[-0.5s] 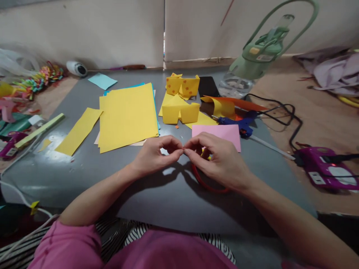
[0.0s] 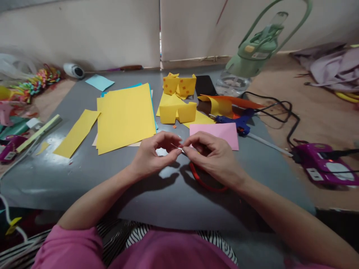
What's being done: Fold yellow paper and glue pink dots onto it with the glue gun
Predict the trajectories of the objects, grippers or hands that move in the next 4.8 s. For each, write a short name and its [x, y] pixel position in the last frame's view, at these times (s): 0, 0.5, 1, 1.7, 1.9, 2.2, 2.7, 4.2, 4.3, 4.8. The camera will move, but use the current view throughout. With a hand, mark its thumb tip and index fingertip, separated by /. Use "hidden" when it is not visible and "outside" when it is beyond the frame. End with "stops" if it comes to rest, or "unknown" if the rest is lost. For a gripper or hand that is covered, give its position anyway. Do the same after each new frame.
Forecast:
red and yellow scissors: [201, 169] [201, 169] [201, 169] [201, 169] [200, 161] [207, 148] [195, 150] [197, 151] stops
small pink paper cutouts: [181, 147] [179, 145] [178, 146] [175, 139] [172, 134] [170, 129] [164, 130] stops
left hand: [181, 151]/[179, 146] [179, 144]/[177, 144] [174, 145]/[177, 144] [176, 137]/[172, 140] [171, 131]/[168, 134] [166, 127]/[162, 130] [166, 127]/[163, 130] [169, 131]/[164, 132] stops
right hand: [183, 147]/[183, 150] [179, 145]/[182, 146] [183, 146]/[183, 148] [188, 155]/[189, 151] [211, 169]/[208, 164] [208, 159]/[206, 151] [183, 162]/[190, 140] [183, 162]/[193, 147] [183, 162]/[193, 148] [185, 159]/[198, 149]

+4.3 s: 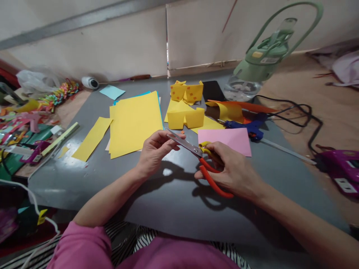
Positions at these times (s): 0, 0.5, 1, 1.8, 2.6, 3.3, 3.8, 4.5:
red and yellow scissors: [205, 158] [206, 158] [207, 163] [208, 173] [208, 173] [208, 173] [208, 173] [212, 156]
small pink paper cutouts: [174, 139] [174, 137] [177, 136] [184, 145] [180, 142] [183, 144] [178, 142] [166, 130]
left hand: [178, 138]/[173, 139] [177, 138]/[173, 140] [174, 132]/[172, 136] [182, 147]/[182, 145] [181, 143]/[177, 144] [182, 147]/[182, 144] [180, 142]/[177, 144] [167, 129]/[164, 131]

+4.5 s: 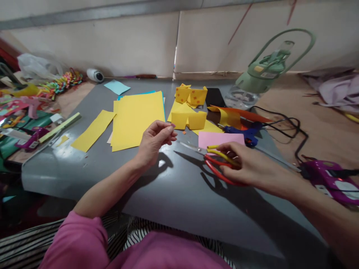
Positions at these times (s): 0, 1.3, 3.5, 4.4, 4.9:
red and yellow scissors: [212, 156] [201, 148] [202, 177] stops
small pink paper cutouts: [173, 127] [174, 132] [177, 146] stops
left hand: [174, 126]/[170, 129] [179, 130]/[172, 134] [174, 141]/[175, 145] [171, 120]/[168, 117] [175, 121]/[175, 115]
right hand: [216, 165]/[213, 155] [190, 153]/[203, 151] [208, 186]/[203, 177] [254, 133]/[243, 129] [251, 136]/[236, 130]

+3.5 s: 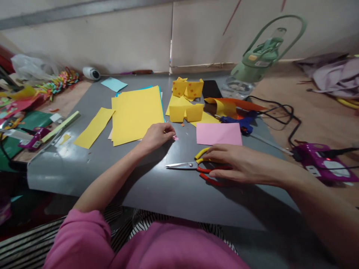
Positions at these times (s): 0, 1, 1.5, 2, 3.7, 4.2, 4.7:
blue glue gun: [239, 124] [239, 124] [237, 125] [297, 78] [197, 116] stops
left hand: [173, 133]/[174, 137] [169, 113]/[166, 111] [173, 114]/[173, 109] [174, 116]/[175, 113] [174, 115]/[172, 118] [176, 117]/[178, 115] [177, 117]/[178, 114]
right hand: [205, 171]/[202, 165] [249, 122]/[238, 119] [246, 126]/[232, 121] [264, 106]/[264, 97] [189, 128]/[188, 123] [185, 125]/[181, 122] [186, 122]/[188, 122]

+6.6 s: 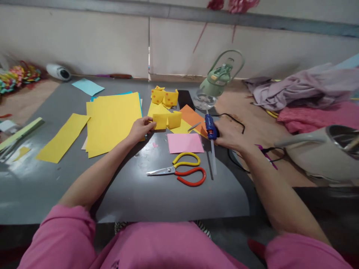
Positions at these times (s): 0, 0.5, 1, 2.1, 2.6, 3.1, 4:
pink paper dot: hidden hidden hidden [159, 146] [158, 146] [159, 121] [156, 119]
folded yellow paper: [167, 120] [165, 119] [167, 122] [167, 124] [167, 124] [160, 124] [160, 124]
blue glue gun: [211, 127] [214, 132] [216, 136] stops
right hand: [207, 137]/[212, 134] [191, 139]/[190, 139] [159, 144]/[157, 145] [161, 147]/[161, 150] [161, 144]/[161, 148] [158, 123]/[162, 119] [159, 116]/[158, 117]

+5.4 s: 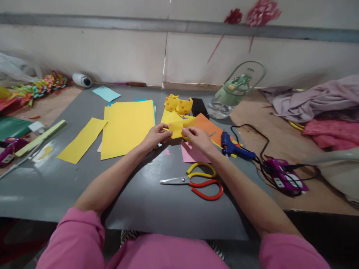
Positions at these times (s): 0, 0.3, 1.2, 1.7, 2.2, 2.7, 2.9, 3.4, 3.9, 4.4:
pink paper dot: [170, 125] [171, 125] [173, 125] [170, 126] [172, 123] [171, 125] [171, 123] [169, 122] [169, 120] [166, 119]
left hand: [172, 132]/[171, 130] [171, 126]/[168, 123] [173, 125]/[170, 128] [170, 124]/[168, 128] [174, 131]/[170, 132] [171, 131]/[171, 125] [172, 131]/[172, 125] [170, 130]/[169, 126] [168, 129]/[167, 127] [167, 127]/[165, 126]
right hand: [183, 129]/[185, 136] [183, 131]/[184, 136] [182, 131]/[184, 137] [180, 134]/[182, 140] [184, 130]/[185, 138] [182, 133]/[174, 125] [180, 132]/[171, 123] [180, 145]/[182, 147] [202, 154]/[206, 162] [180, 153]/[184, 158]

